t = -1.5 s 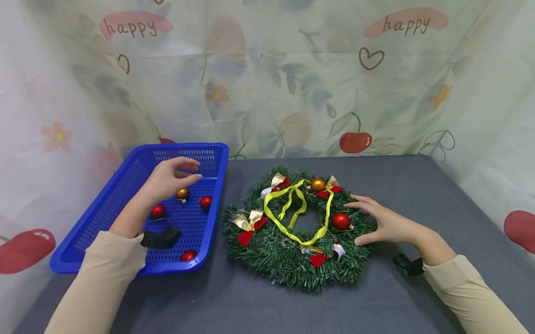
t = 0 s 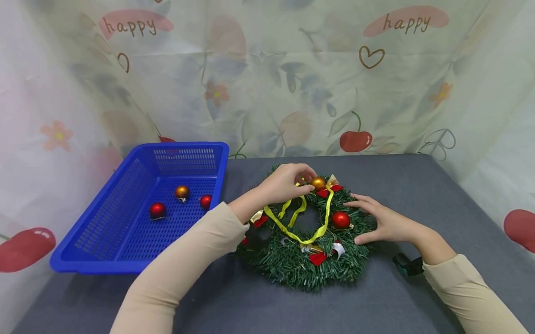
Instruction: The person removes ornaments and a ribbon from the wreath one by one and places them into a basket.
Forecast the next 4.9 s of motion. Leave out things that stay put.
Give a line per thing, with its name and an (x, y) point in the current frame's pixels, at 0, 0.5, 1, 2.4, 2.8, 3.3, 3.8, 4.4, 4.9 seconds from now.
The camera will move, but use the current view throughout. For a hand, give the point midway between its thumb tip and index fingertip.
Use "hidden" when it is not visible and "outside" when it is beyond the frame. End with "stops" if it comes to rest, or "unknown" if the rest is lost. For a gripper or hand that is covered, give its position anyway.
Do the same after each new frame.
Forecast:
gold ball ornament: (318, 184) (318, 183) (318, 183) (306, 176) (301, 175) (295, 176) (292, 179) (282, 180) (265, 177)
left hand: (314, 184) (319, 184) (321, 183) (307, 177) (302, 175) (296, 176) (294, 179) (284, 180) (267, 177)

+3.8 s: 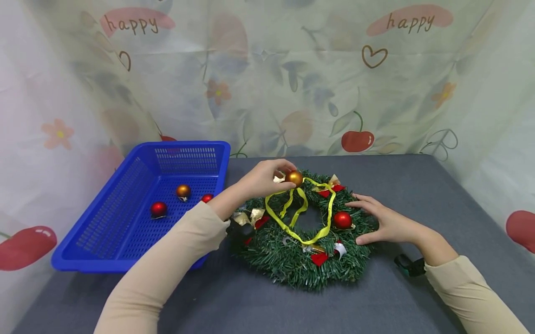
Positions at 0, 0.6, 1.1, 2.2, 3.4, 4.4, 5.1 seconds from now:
gold ball ornament: (293, 179) (284, 180) (267, 176) (219, 162) (200, 169) (200, 235) (200, 235)
left hand: (295, 179) (285, 180) (269, 177) (220, 162) (202, 169) (207, 175) (274, 196)

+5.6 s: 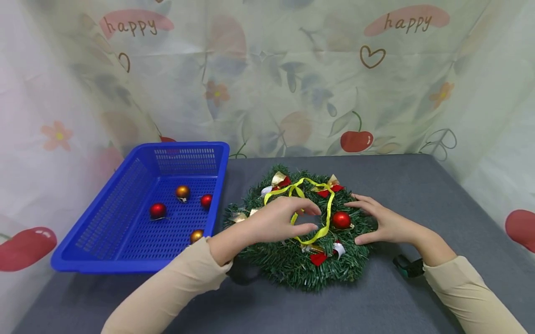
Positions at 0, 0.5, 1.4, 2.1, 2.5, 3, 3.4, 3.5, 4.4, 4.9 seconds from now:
red ball ornament: (341, 220) (341, 220) (340, 220) (335, 219) (332, 224) (323, 223) (315, 223) (312, 221) (280, 204) (265, 192)
left hand: (317, 220) (343, 219) (344, 219) (338, 219) (336, 224) (327, 224) (320, 223) (317, 221) (285, 204) (270, 192)

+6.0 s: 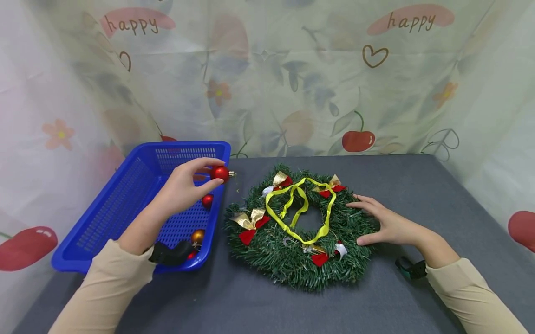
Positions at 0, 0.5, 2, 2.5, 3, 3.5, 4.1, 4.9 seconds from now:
red ball ornament: (220, 173) (208, 171) (186, 176) (183, 182) (192, 203) stops
left hand: (225, 173) (213, 171) (192, 174) (190, 180) (193, 177) (229, 173) (285, 184) (298, 192)

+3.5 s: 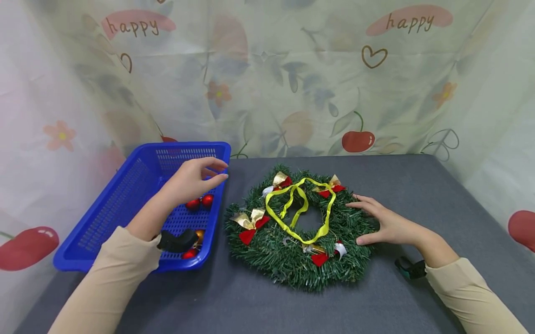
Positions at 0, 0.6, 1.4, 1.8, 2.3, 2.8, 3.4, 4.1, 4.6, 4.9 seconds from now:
yellow ribbon: (298, 209) (298, 209) (298, 209) (299, 209) (299, 209) (300, 210) (299, 208) (293, 203) (289, 202) (287, 198)
left hand: (229, 173) (285, 184) (298, 192) (296, 195) (290, 195) (291, 191) (292, 187) (286, 182) (278, 174) (275, 168)

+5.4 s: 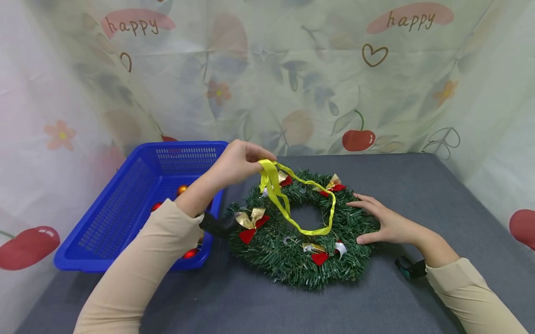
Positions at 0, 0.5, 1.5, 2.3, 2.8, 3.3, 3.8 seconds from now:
yellow ribbon: (286, 193) (279, 182) (258, 163) (222, 147) (192, 141) (167, 139) hidden
left hand: (270, 163) (264, 149) (248, 129) (207, 111) (174, 104) (145, 99) unknown

